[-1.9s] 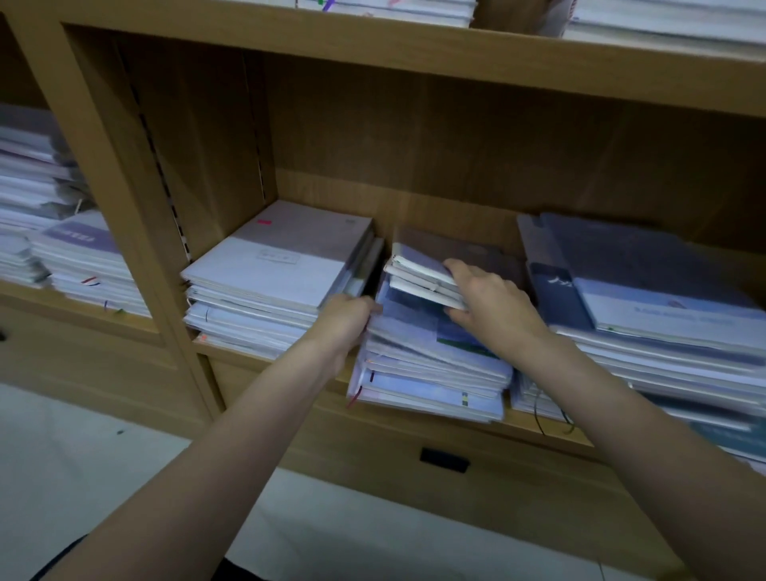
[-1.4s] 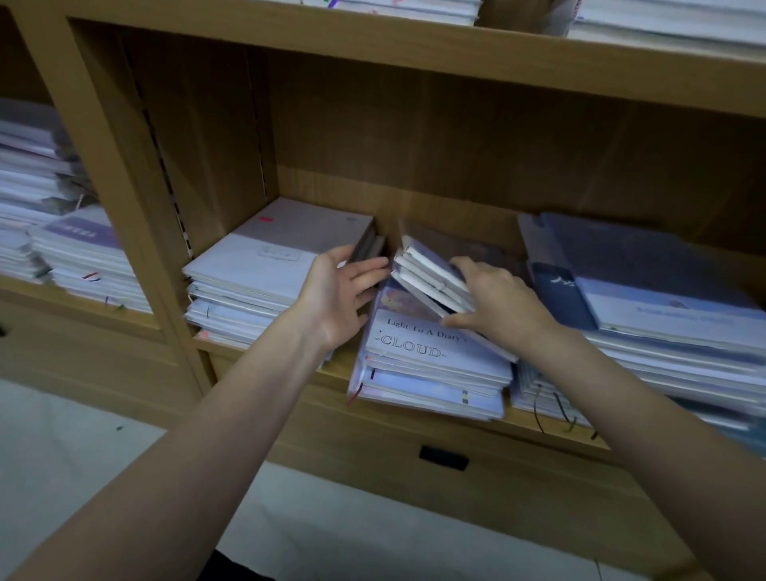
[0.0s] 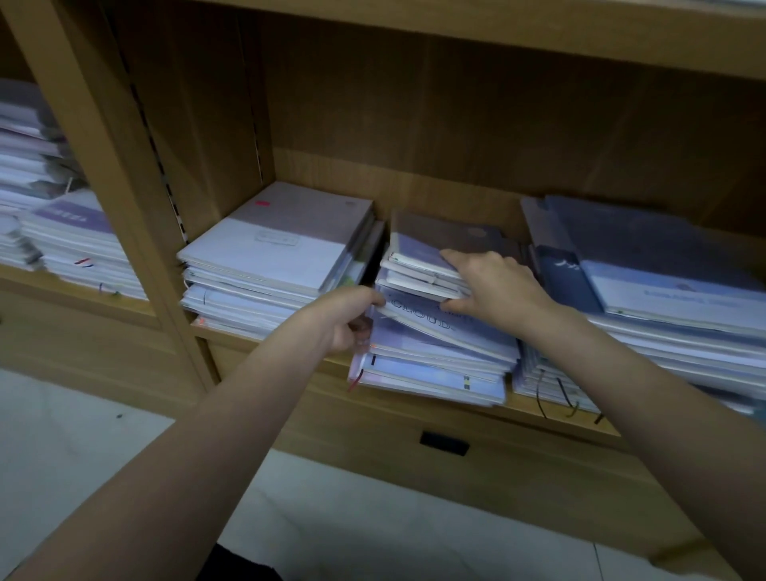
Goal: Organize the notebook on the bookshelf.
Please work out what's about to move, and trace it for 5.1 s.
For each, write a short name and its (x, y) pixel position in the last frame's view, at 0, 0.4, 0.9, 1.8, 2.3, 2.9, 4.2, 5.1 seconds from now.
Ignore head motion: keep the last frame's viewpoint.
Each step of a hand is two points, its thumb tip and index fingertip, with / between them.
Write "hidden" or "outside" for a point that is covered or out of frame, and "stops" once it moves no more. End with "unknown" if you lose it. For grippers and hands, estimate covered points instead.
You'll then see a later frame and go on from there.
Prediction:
bunch of notebooks with white cover: (281, 240) (281, 240) (281, 240) (281, 240) (281, 240) (271, 233) (258, 185) (286, 235)
left hand: (384, 310)/(378, 311) (369, 320)/(377, 319) (338, 275)/(354, 284) (338, 331)/(356, 345) (270, 333)/(254, 309) (228, 308)/(204, 280) (244, 299)/(221, 275) (225, 282)/(219, 282)
right hand: (437, 301)/(441, 250) (431, 331)/(435, 269) (437, 295)/(431, 208) (418, 350)/(409, 287) (369, 340)/(373, 295) (305, 295)/(317, 251) (265, 169)/(282, 153) (320, 282)/(317, 256)

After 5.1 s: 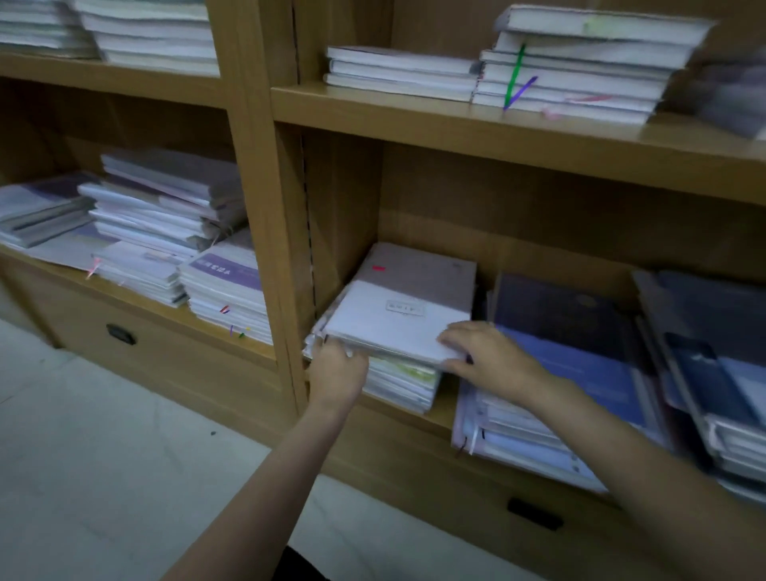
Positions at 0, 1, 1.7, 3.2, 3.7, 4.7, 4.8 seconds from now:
bunch of notebooks with white cover: (407, 302) (456, 323) stops
bunch of notebooks with blue-and-white cover: (724, 347) outside outside outside outside outside outside
left hand: (357, 346)/(346, 342) (724, 388)/(705, 371) (718, 376)/(682, 370) outside outside outside outside/(745, 417)
right hand: (442, 353)/(435, 325) outside outside outside outside outside outside

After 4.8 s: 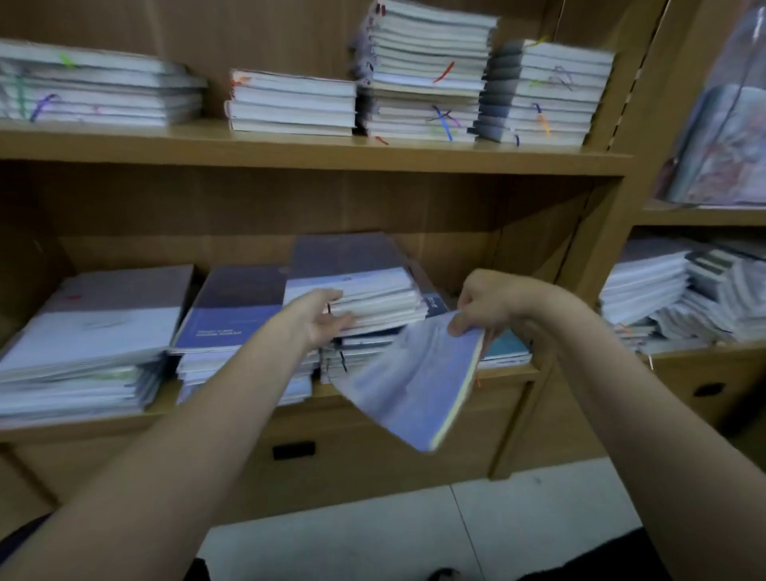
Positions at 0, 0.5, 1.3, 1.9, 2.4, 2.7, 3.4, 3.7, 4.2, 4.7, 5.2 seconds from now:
bunch of notebooks with blue-and-white cover: (353, 278) (321, 274) (321, 274) (321, 274) (321, 274) (321, 274) (337, 234) (332, 225) (332, 229) (336, 271) (311, 280)
thin pale blue notebook: (413, 379) (321, 209) (265, 9) outside outside outside hidden hidden hidden hidden hidden
bunch of notebooks with dark red cover: hidden hidden hidden hidden hidden hidden (382, 306) (382, 306) (374, 303) (383, 322) hidden
left hand: (342, 298)/(338, 305) (230, 197)/(220, 219) outside/(213, 8) outside (324, 23)/(338, 25) (369, 242)/(382, 223) (359, 267)/(377, 201) (363, 254)/(383, 190) (361, 259)/(380, 193) (366, 305)/(390, 241) (263, 281)/(242, 276)
right hand: (452, 332)/(466, 330) (326, 93)/(328, 49) outside outside (506, 22)/(505, 10) (454, 220)/(455, 208) (426, 263)/(451, 234) (395, 328)/(419, 305) (397, 303)/(416, 283) (422, 342)/(426, 330) (401, 280)/(407, 278)

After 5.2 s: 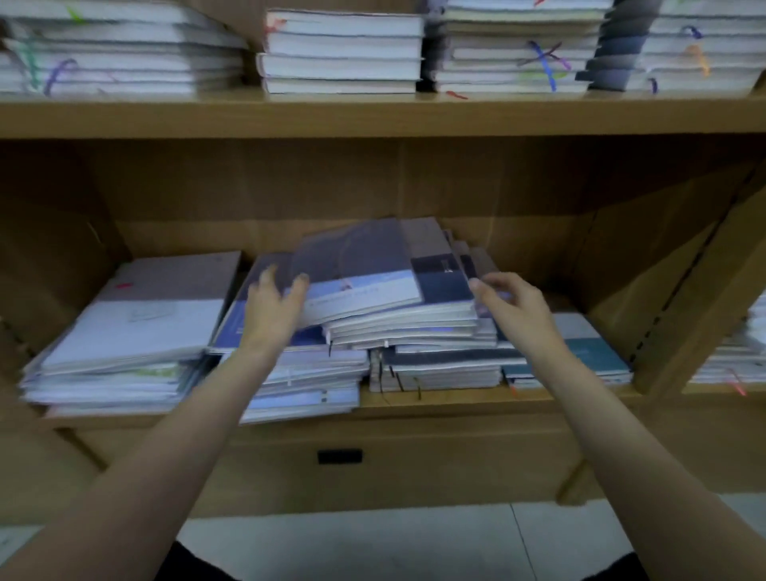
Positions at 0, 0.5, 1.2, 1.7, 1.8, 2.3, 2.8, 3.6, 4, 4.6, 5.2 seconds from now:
bunch of notebooks with blue-and-white cover: (359, 276) (375, 269) (242, 282) (253, 280) (261, 280) (305, 296) (290, 294) stops
bunch of notebooks with street picture cover: hidden hidden (415, 292) (440, 254) (481, 228) (472, 287) (474, 290) (474, 290) (474, 290) (454, 287) (444, 246)
left hand: (305, 277)/(283, 269) (345, 302)/(329, 291) (191, 312)/(190, 292) (200, 305)/(194, 282) (212, 307)/(206, 285) (247, 312)/(236, 293) (262, 362)/(231, 303) (60, 413)/(78, 359) (74, 376)/(79, 342) (389, 378)/(380, 323) (385, 266)/(386, 225)
right hand: (469, 280)/(475, 275) (403, 275)/(442, 261) (348, 347)/(368, 288) (465, 268)/(472, 258) (493, 251)/(496, 230) (385, 306)/(397, 268) (312, 362)/(315, 289) (197, 338)/(173, 316) (212, 325)/(215, 296) (501, 379)/(524, 303) (493, 269)/(531, 217)

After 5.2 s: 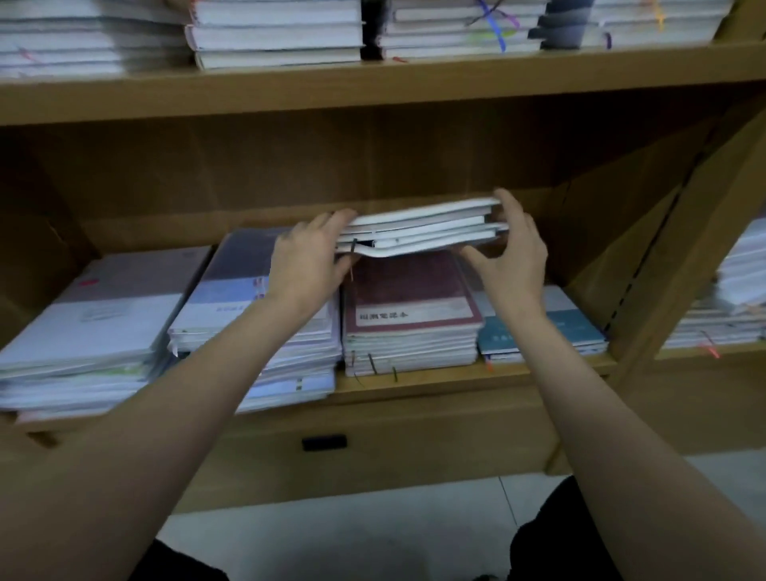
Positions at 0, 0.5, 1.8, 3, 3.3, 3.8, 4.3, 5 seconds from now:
bunch of notebooks with blue-and-white cover: (239, 285) (239, 285) (239, 285) (239, 285) (239, 285) (239, 285) (250, 279) (222, 266)
bunch of notebooks with street picture cover: (419, 225) (410, 272) (411, 272) (401, 270) (401, 269) (391, 264) stops
left hand: (350, 247)/(349, 204) (339, 366)/(398, 325) (369, 315)/(351, 272) (358, 315)/(366, 287) (357, 352)/(361, 293) (302, 323)/(297, 291) (197, 380)/(164, 307) (203, 368)/(202, 369)
right hand: (460, 243)/(496, 187) (463, 315)/(468, 262) (470, 248)/(482, 265) (464, 302)/(462, 290) (469, 299)/(470, 298) (395, 281)/(421, 260) (276, 353)/(266, 279) (246, 283)/(244, 230)

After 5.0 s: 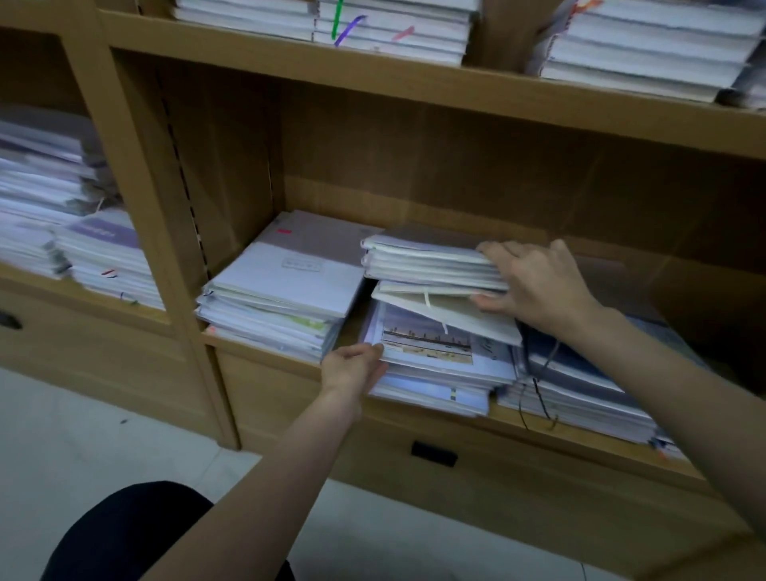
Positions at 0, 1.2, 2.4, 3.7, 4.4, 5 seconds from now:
bunch of notebooks with blue-and-white cover: (437, 261) (443, 261) (441, 275) (444, 284) (444, 272) (446, 311)
bunch of notebooks with yellow-and-blue cover: (443, 314) (449, 335) (409, 345) (410, 372) (391, 312) (408, 412)
left hand: (384, 349)/(378, 348) (380, 330)/(391, 312) (361, 349)/(360, 334) (339, 370)/(338, 377) (289, 351)/(319, 370) (370, 383)/(373, 392)
right hand: (464, 286)/(473, 235) (467, 294)/(475, 242) (445, 368)/(444, 304) (403, 440)/(405, 384) (424, 334)/(420, 303) (470, 447)/(443, 396)

